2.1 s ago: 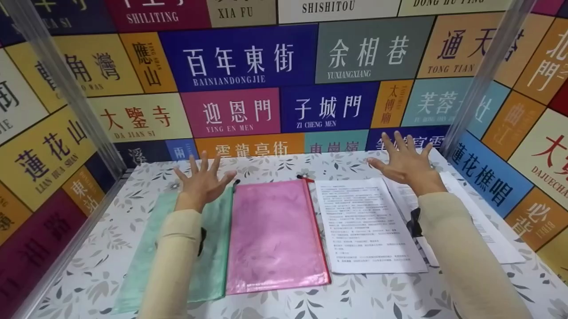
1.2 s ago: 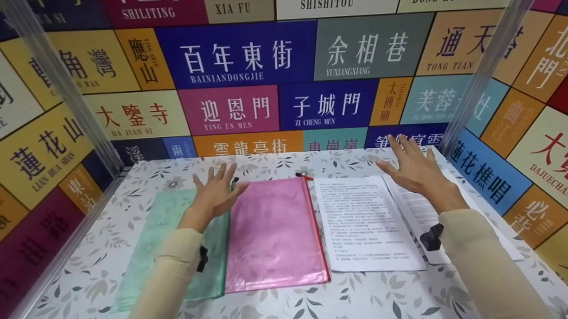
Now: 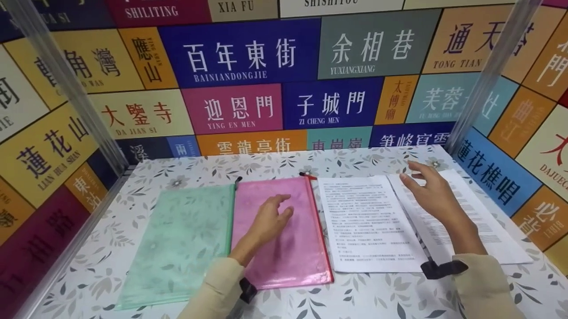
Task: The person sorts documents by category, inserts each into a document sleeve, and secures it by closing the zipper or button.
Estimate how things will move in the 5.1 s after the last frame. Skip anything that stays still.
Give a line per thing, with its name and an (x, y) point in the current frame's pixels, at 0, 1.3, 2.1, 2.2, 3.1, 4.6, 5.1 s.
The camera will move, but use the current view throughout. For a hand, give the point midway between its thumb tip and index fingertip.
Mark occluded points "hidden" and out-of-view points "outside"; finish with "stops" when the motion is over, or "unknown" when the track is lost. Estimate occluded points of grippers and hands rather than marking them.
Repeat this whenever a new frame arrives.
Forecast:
stack of white pages printed in Chinese: (368, 222) (368, 222) (368, 222) (368, 222) (371, 225) (367, 208) (370, 203)
left hand: (297, 197) (325, 204) (333, 208) (332, 208) (336, 215) (325, 200) (312, 203)
right hand: (409, 164) (415, 199) (412, 205) (411, 205) (406, 205) (403, 194) (409, 190)

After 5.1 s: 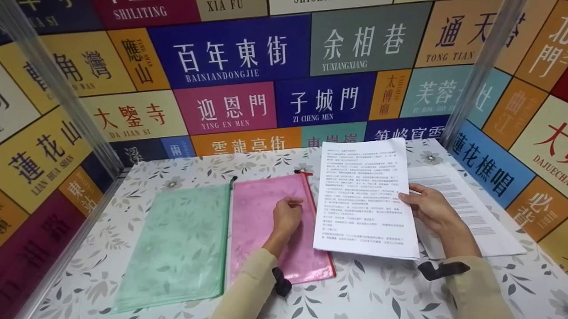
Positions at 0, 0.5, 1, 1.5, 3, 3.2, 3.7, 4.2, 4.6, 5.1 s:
stack of white pages printed in Chinese: (365, 198) (369, 196) (375, 194) (375, 196) (370, 195) (369, 193) (369, 190) (365, 190) (357, 190) (355, 189)
left hand: (307, 201) (314, 198) (319, 203) (316, 208) (314, 197) (311, 194) (310, 218) (306, 207) (301, 198) (301, 198)
right hand: (404, 185) (408, 183) (416, 182) (416, 182) (411, 182) (411, 180) (411, 179) (404, 180) (394, 180) (392, 179)

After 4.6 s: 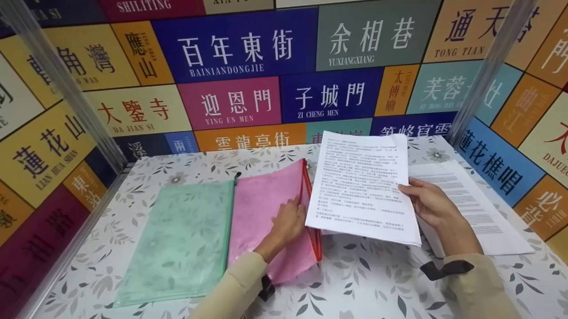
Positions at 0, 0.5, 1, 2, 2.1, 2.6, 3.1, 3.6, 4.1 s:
stack of white pages printed in Chinese: (363, 187) (361, 186) (361, 191) (357, 190) (358, 192) (354, 198) (356, 196) (348, 197) (347, 196)
right hand: (401, 178) (399, 176) (399, 178) (389, 164) (388, 166) (383, 175) (386, 171) (377, 171) (371, 168)

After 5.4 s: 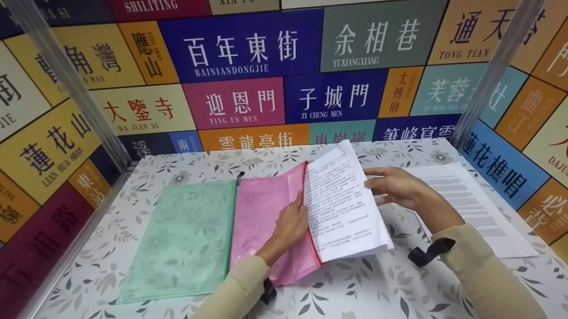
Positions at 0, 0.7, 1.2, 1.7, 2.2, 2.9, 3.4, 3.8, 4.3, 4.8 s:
stack of white pages printed in Chinese: (339, 204) (330, 206) (318, 209) (295, 213) (279, 215) (270, 218) (268, 220) stops
right hand: (366, 174) (354, 180) (337, 184) (325, 187) (317, 189) (312, 193) (310, 199) (314, 189) (319, 168) (311, 146)

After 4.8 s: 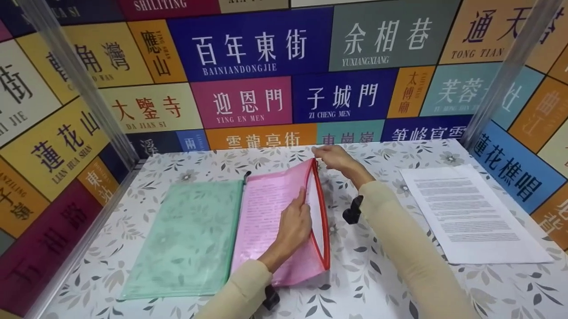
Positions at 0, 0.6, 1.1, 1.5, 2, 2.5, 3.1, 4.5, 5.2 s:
left hand: (309, 189) (310, 191) (312, 193) (322, 203) (322, 200) (323, 200) (320, 197) (318, 169) (320, 173)
right hand: (318, 146) (316, 154) (318, 158) (318, 157) (318, 155) stops

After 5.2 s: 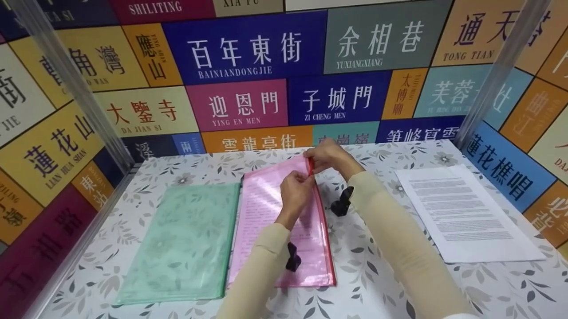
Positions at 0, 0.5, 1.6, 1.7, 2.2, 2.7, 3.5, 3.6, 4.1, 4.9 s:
pink translucent zipper document sleeve: (273, 223) (275, 224) (278, 225) (279, 224) (281, 222) (283, 220) (286, 222) (287, 222) (285, 218) (286, 222)
stack of white pages printed in Chinese: (272, 223) (273, 224) (276, 225) (277, 224) (279, 222) (281, 220) (284, 223) (285, 223) (283, 219) (284, 223)
left hand: (316, 175) (317, 181) (326, 221) (329, 226) (324, 244) (327, 273) (333, 318) (334, 317) (338, 312) (353, 307)
right hand: (311, 154) (310, 156) (315, 151) (316, 150) (320, 148) (322, 148) (326, 150) (326, 150) (328, 148) (325, 155)

